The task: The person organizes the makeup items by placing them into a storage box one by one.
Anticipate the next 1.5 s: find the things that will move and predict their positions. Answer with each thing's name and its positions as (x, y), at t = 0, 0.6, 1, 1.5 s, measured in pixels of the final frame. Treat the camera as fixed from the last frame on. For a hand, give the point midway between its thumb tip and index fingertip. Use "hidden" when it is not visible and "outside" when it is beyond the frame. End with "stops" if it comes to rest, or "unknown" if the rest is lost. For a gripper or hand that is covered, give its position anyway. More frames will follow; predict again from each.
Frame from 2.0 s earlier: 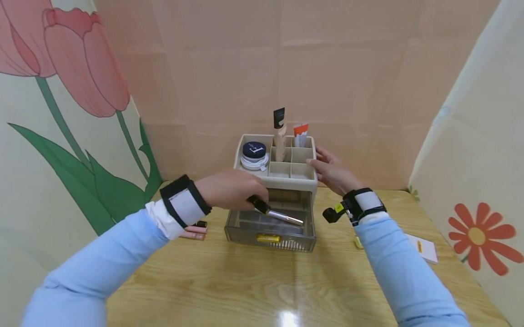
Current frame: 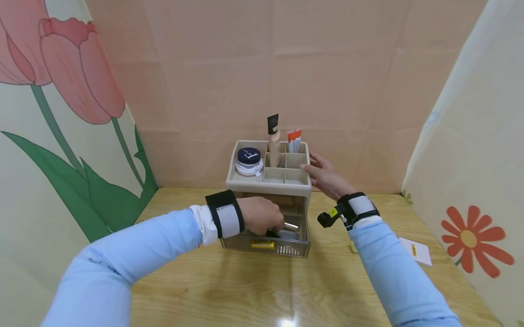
left hand: (281, 231) (281, 230) (279, 228) (255, 212)

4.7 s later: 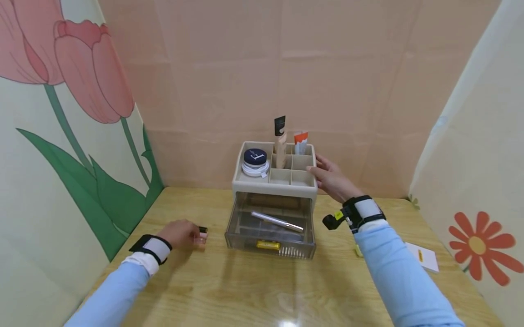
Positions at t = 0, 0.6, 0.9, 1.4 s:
slim pink lip gloss tube: (197, 242) (200, 214) (207, 204) (228, 197)
left hand: (210, 241) (214, 216) (222, 206) (241, 200)

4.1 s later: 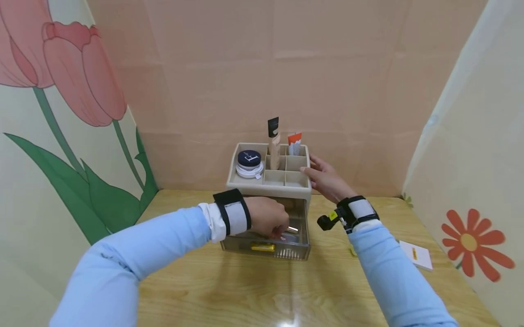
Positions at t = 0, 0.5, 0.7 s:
slim pink lip gloss tube: (276, 236) (268, 236) (264, 235)

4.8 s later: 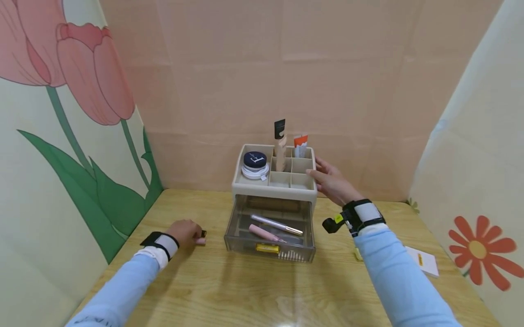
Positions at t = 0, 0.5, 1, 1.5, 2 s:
thick pale pink cosmetic tube: (198, 241) (197, 240) (193, 228) (198, 208) (229, 201)
left hand: (213, 241) (212, 241) (208, 231) (215, 211) (243, 204)

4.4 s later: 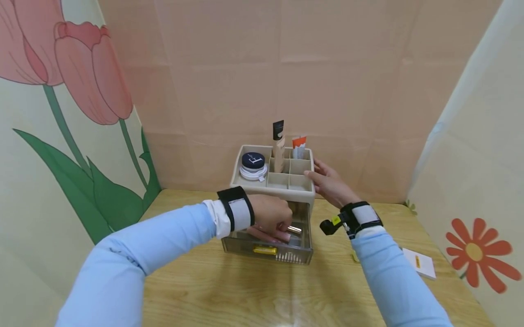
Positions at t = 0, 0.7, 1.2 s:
left hand: (291, 235) (287, 231) (279, 219)

